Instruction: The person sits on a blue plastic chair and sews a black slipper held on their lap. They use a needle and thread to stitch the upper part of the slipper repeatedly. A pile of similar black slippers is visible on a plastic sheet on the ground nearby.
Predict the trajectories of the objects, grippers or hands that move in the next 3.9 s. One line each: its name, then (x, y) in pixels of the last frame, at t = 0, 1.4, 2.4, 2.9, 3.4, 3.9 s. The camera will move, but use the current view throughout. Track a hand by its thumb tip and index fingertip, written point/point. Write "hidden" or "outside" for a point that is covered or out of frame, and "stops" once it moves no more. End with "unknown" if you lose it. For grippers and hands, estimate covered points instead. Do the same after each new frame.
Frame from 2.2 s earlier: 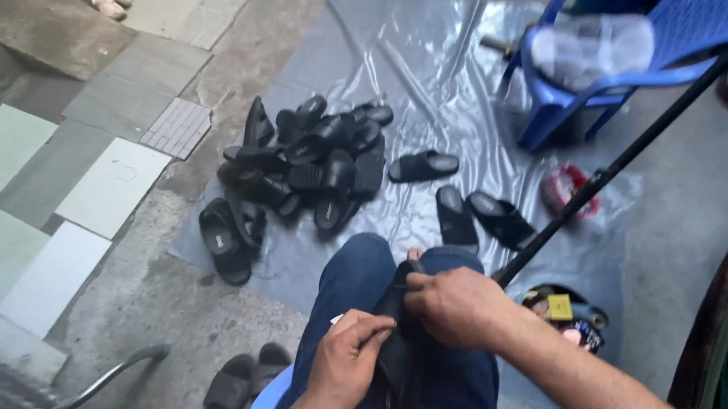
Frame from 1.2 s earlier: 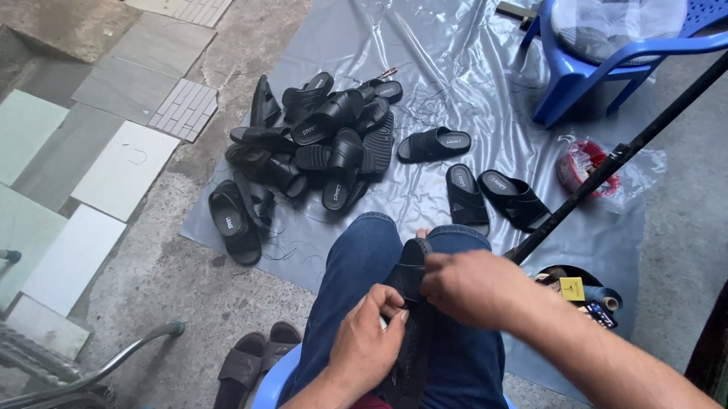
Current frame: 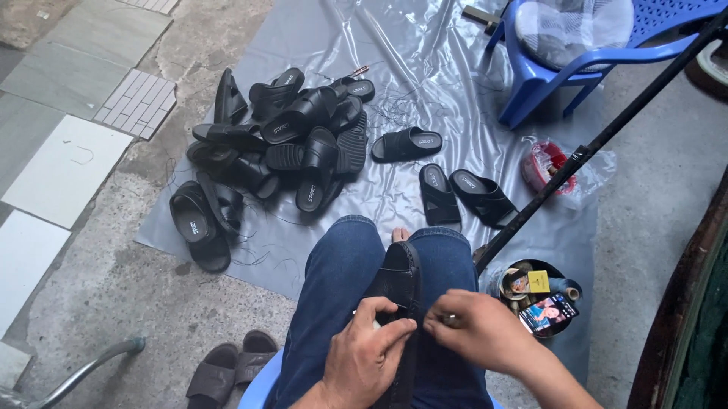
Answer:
black slipper: (398, 312) (389, 326) (394, 316) (399, 313) (401, 318) (404, 319)
sewing awl with brass-tipped handle: (448, 319) (451, 310) (434, 299) (423, 299) stops
dark sewing thread: (416, 325) (395, 314) hidden hidden hidden hidden
left hand: (407, 334)/(411, 325) (389, 349)/(379, 328) (378, 319)/(371, 266) (410, 314)/(406, 259) (410, 317)/(409, 257) (415, 327)/(417, 262)
right hand: (431, 323)/(439, 324) (424, 303)/(421, 300) (458, 319)/(431, 293) (450, 314)/(420, 296) (450, 314)/(422, 296) (450, 321)/(427, 297)

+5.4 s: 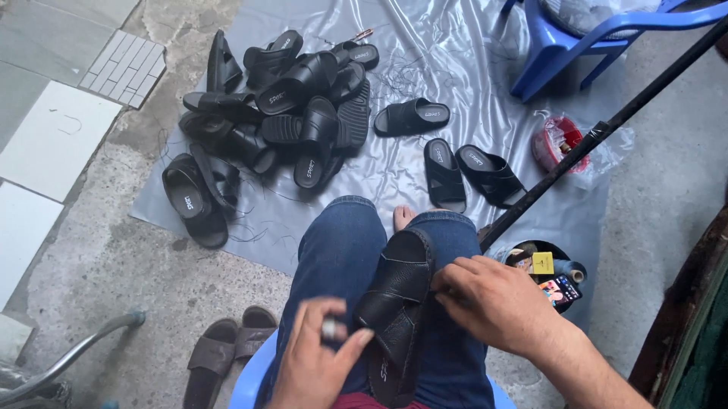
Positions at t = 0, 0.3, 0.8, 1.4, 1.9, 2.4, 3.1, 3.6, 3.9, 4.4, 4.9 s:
black slipper: (396, 312) (398, 308) (432, 319) (442, 314) (441, 300) (653, 271) (656, 330) (388, 316) (381, 317) (391, 333) (397, 331)
left hand: (371, 338)/(353, 308) (408, 347)/(395, 362) (449, 275)/(453, 304) (461, 239)/(463, 274) (482, 255)/(466, 290) (690, 386)/(687, 395) outside (375, 366)/(369, 350) (321, 353)/(329, 340) (389, 334)/(397, 330) (387, 317)/(372, 302)
right hand: (439, 297)/(442, 291) (442, 295)/(438, 284) (468, 266)/(458, 257) (480, 253)/(468, 247) (489, 249)/(492, 242) (726, 309)/outside outside (426, 311)/(422, 303) (416, 300)/(411, 287) (421, 298)/(420, 292) (423, 289)/(416, 291)

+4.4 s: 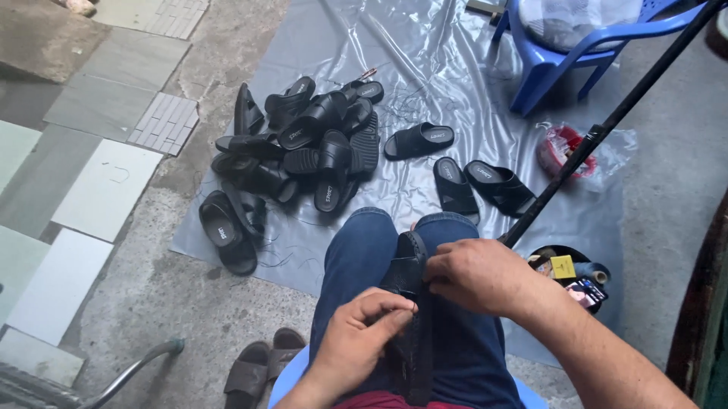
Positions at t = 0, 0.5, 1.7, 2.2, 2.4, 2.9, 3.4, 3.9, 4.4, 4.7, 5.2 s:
left hand: (406, 315)/(413, 311) (405, 309)/(391, 296) (400, 306)/(391, 298) (400, 310)/(393, 303) (398, 311)/(386, 308) (404, 311)/(389, 308) (404, 312)/(388, 308) (406, 300)/(390, 297) (409, 301)/(397, 301) (402, 303)/(390, 304) (405, 302)/(402, 277)
right hand: (434, 288)/(433, 283) (435, 279)/(429, 282) (428, 280)/(420, 271) (426, 280)/(421, 269) (415, 281)/(423, 263) (404, 277)/(420, 259) (406, 278)/(422, 261) (409, 279)/(421, 261) (410, 280)/(424, 261) (440, 291)/(426, 277) (478, 289)/(440, 266)

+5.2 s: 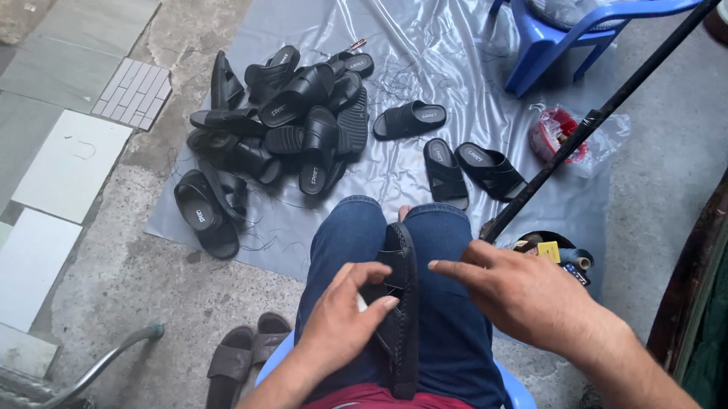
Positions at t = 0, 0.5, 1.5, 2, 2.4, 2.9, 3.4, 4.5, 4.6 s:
sewing awl with brass-tipped handle: (430, 269) (449, 286) (432, 286) (441, 286) (449, 285) (458, 285) (456, 292) (435, 287) (432, 284)
dark sewing thread: (407, 284) (412, 278) (415, 301) hidden hidden hidden (378, 303) hidden hidden
left hand: (394, 302)/(391, 274) (407, 284)/(411, 280) (406, 313)/(407, 313) (393, 311)/(397, 309) (377, 307)/(372, 290) (305, 387)/(304, 397) (376, 325)/(368, 321) (382, 287)/(383, 253) (405, 272)/(402, 248)
right hand: (472, 289)/(433, 265) (427, 291)/(420, 265) (433, 298)/(459, 303) (572, 242)/(579, 248) (440, 296)/(436, 270) (432, 278)/(429, 278) (427, 288)/(423, 288) (458, 311)/(436, 286) (454, 307)/(433, 286)

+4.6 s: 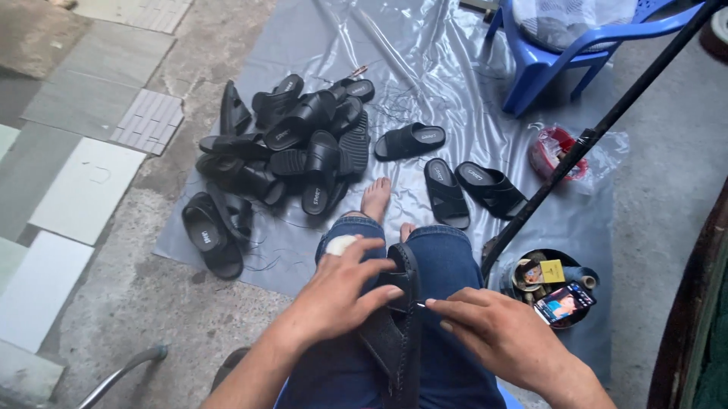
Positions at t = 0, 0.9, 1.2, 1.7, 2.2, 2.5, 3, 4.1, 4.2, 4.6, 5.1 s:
black slipper: (395, 323) (391, 314) (392, 314) (392, 316) (395, 320) (391, 325) (389, 325) (386, 330) (388, 332) (402, 336) (403, 338)
left hand: (396, 293)/(394, 269) (410, 275)/(395, 285) (411, 276)/(397, 285) (413, 276)/(401, 285) (421, 275)/(407, 284) (408, 265)/(397, 285) (361, 349)/(362, 330) (351, 368)/(355, 359) (361, 384)/(363, 381) (395, 339)/(399, 336) (386, 332)/(391, 319)
right hand: (445, 328)/(424, 307) (444, 306)/(415, 290) (448, 307)/(416, 290) (440, 311)/(416, 290) (434, 306)/(428, 298) (427, 296)/(418, 287) (429, 295)/(426, 302) (414, 298)/(421, 298) (413, 300)/(425, 301) (413, 298)/(421, 296) (416, 298)/(421, 296)

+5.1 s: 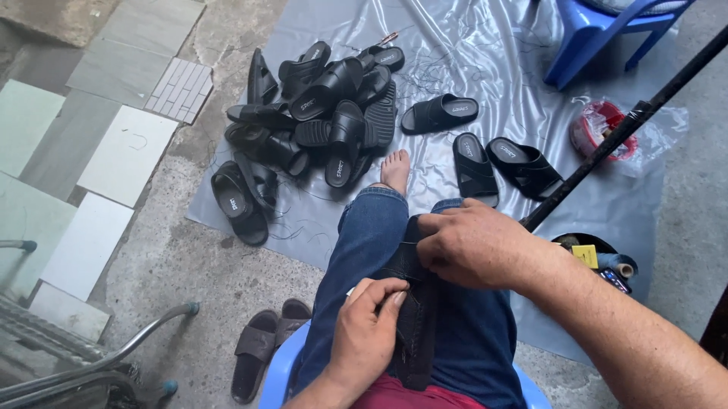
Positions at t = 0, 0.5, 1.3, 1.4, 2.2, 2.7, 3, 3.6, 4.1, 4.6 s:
sewing awl with brass-tipped handle: hidden hidden (412, 281) (417, 282) (494, 262) (475, 270) (478, 270) (569, 252) (466, 285) (471, 281)
dark sewing thread: (409, 295) (407, 280) hidden hidden (440, 255) (428, 274) (419, 266) (409, 287) (402, 303) hidden
left hand: (400, 296)/(405, 284) (407, 291)/(394, 277) (406, 291)/(398, 280) (406, 290)/(398, 281) (426, 290)/(420, 253) (420, 273)/(425, 268) (411, 266)/(416, 265) (412, 307)/(412, 299) (372, 312)/(371, 305) (376, 311)/(377, 290)
right hand: (433, 266)/(438, 265) (435, 263)/(434, 266) (441, 278)/(437, 280) (453, 281)/(437, 274) (456, 261)/(457, 251) (436, 276)/(447, 276) (443, 265)/(439, 247) (581, 255)/(570, 251) (448, 282)/(449, 271) (439, 273)/(437, 270)

